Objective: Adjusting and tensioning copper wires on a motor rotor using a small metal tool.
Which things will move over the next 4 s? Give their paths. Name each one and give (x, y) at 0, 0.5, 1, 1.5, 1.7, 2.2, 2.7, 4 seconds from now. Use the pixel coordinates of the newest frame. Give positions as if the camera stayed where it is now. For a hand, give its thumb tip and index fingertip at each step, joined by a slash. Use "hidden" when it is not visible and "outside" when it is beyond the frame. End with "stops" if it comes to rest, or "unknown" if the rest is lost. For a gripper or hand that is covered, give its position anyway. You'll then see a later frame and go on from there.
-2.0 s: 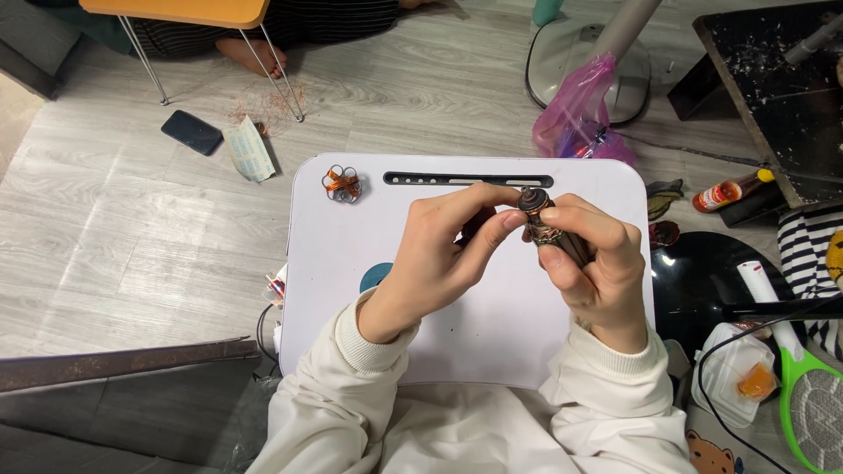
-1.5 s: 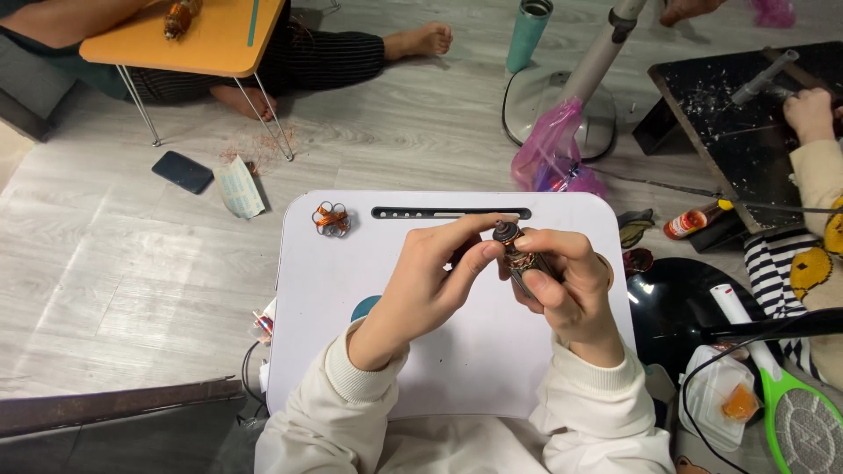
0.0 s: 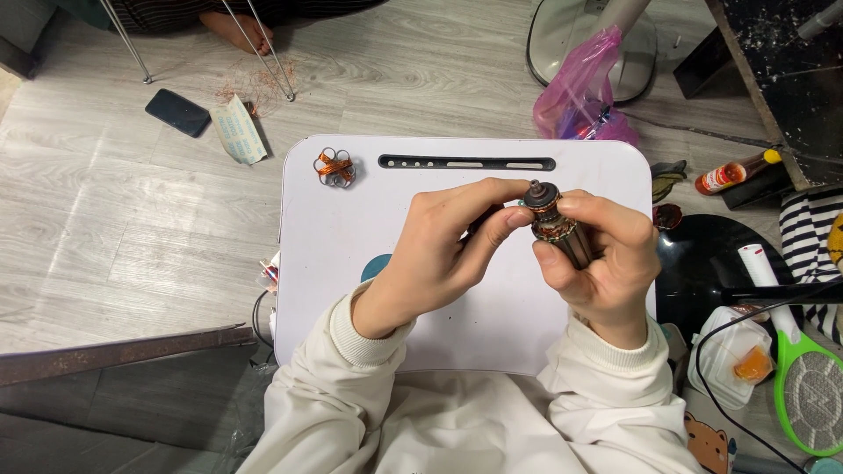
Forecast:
left hand: (521, 202)/(546, 181) (520, 198)/(536, 189) (523, 202)/(547, 181) (519, 196)/(537, 180) (517, 196)/(534, 183) (521, 201)/(536, 195) (524, 210)/(552, 187) (521, 201)/(538, 189)
right hand: (544, 245)/(573, 204) (538, 241)/(543, 214) (524, 242)/(579, 189) (539, 224)/(558, 178) (547, 232)/(577, 197) (557, 232)/(562, 205) (571, 244)/(560, 223) (545, 234)/(550, 210)

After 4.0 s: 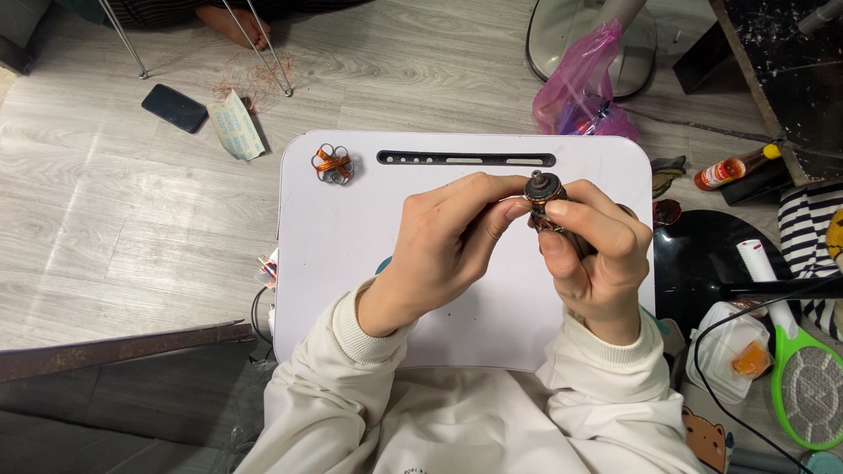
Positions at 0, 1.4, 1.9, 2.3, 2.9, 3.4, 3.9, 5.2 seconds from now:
left hand: (522, 195)/(539, 182) (525, 204)/(541, 192) (524, 196)/(544, 184) (535, 198)/(540, 183) (554, 209)/(557, 196) (555, 214)/(557, 199) (557, 216)/(562, 204) (550, 211)/(562, 177)
right hand: (546, 229)/(552, 205) (551, 238)/(549, 216) (549, 231)/(561, 180) (572, 205)/(535, 202) (572, 219)/(543, 222) (573, 222)/(548, 228) (570, 223)/(546, 232) (564, 217)/(537, 219)

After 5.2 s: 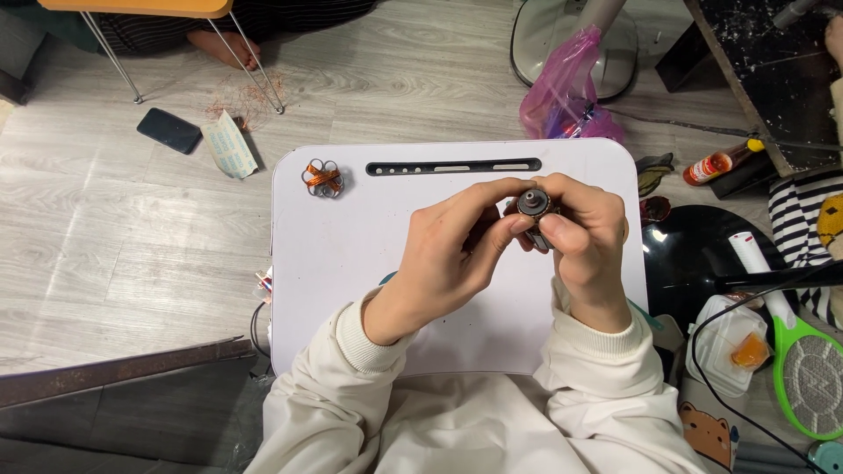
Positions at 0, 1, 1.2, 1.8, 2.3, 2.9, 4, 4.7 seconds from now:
motor rotor with copper windings: (535, 216) (548, 220) (548, 220) (539, 197) (545, 214) (537, 203) (547, 218) (545, 219)
left hand: (528, 212)/(537, 178) (531, 215)/(547, 179) (531, 214)/(550, 177) (513, 186)/(524, 159) (518, 195)/(533, 172) (511, 192)/(524, 161) (527, 210)/(546, 175) (530, 217)/(547, 184)
right hand: (544, 217)/(520, 220) (551, 228)/(527, 225) (541, 230)/(521, 228) (531, 195)/(523, 185) (553, 205)/(525, 205) (519, 224)/(537, 182) (550, 218)/(534, 221) (553, 221)/(531, 226)

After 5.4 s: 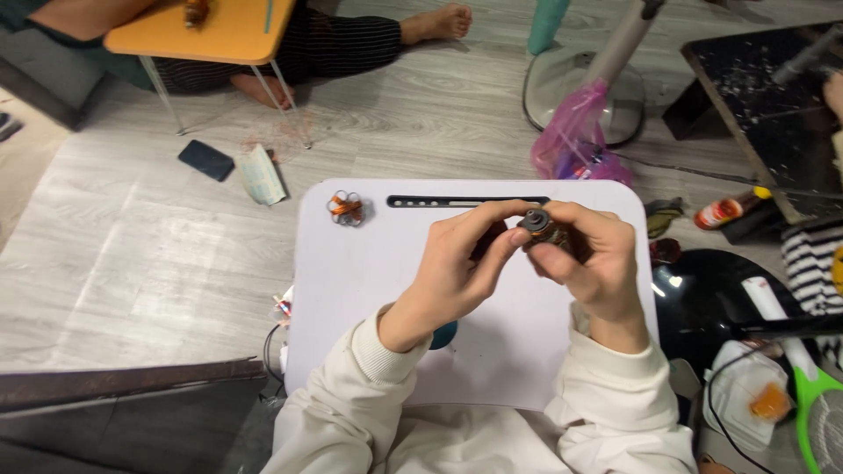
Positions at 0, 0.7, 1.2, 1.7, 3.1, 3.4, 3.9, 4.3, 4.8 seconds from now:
motor rotor with copper windings: (544, 230) (548, 240) (552, 240) (548, 236) (546, 233) (547, 235) (551, 249) (552, 252) (555, 258)
left hand: (523, 226)/(536, 205) (541, 234)/(552, 206) (534, 238)/(552, 208) (531, 231)/(546, 202) (527, 224)/(536, 197) (526, 229)/(538, 201) (526, 231)/(539, 209) (532, 237)/(551, 215) (546, 250)/(569, 228)
right hand: (533, 246)/(530, 234) (555, 243)/(530, 253) (551, 252)/(523, 245) (537, 259)/(542, 222) (521, 243)/(526, 225) (532, 245)/(523, 245) (554, 242)/(532, 255) (558, 249)/(526, 251) (564, 263)/(530, 252)

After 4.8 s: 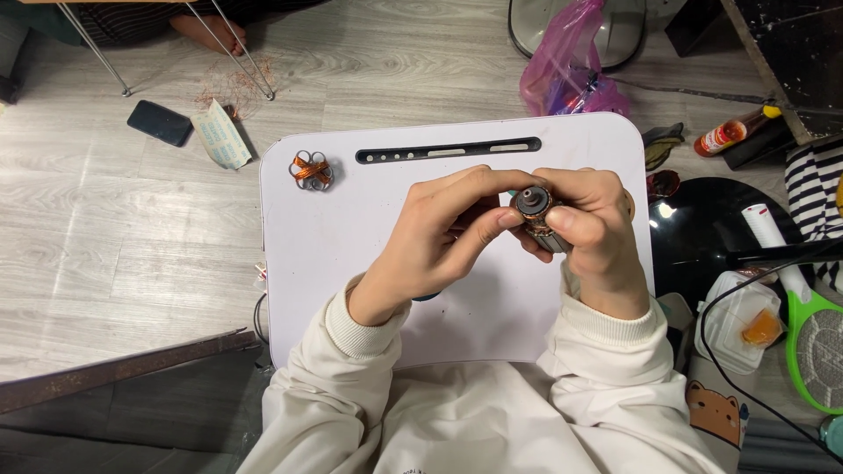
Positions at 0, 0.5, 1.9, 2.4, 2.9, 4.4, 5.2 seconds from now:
left hand: (527, 212)/(553, 184) (528, 211)/(546, 182) (501, 192)/(518, 158) (504, 207)/(526, 172) (508, 217)/(531, 179) (505, 212)/(532, 182) (515, 222)/(543, 192)
right hand: (552, 220)/(514, 209) (545, 224)/(505, 201) (526, 219)/(508, 183) (525, 238)/(520, 196) (534, 230)/(522, 199) (538, 212)/(508, 215) (541, 219)/(498, 220)

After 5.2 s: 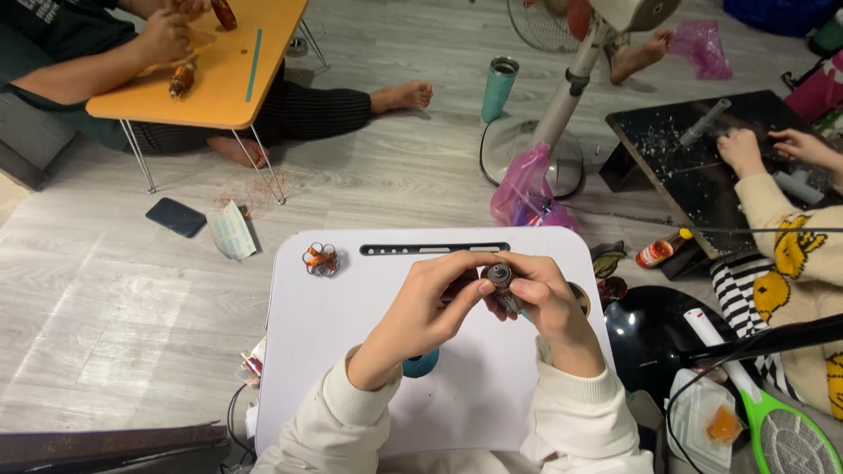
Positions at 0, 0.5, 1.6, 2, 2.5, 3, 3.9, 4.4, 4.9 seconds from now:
motor rotor with copper windings: (504, 286) (507, 287) (508, 285) (509, 288) (505, 284) (506, 278) (502, 261) (500, 267) (507, 270)
left hand: (495, 280)/(514, 259) (500, 283)/(519, 262) (498, 284)/(511, 262) (499, 283)/(513, 261) (496, 280)/(509, 259) (492, 270)/(507, 250) (477, 254)/(481, 233) (482, 257)/(493, 233) (485, 264)/(494, 239)
right hand: (514, 287)/(480, 290) (519, 287)/(487, 288) (502, 293)/(484, 297) (508, 289)/(484, 294) (509, 284)/(474, 281) (514, 279)/(473, 261) (493, 280)/(486, 247) (508, 273)/(483, 261) (513, 283)/(491, 259)

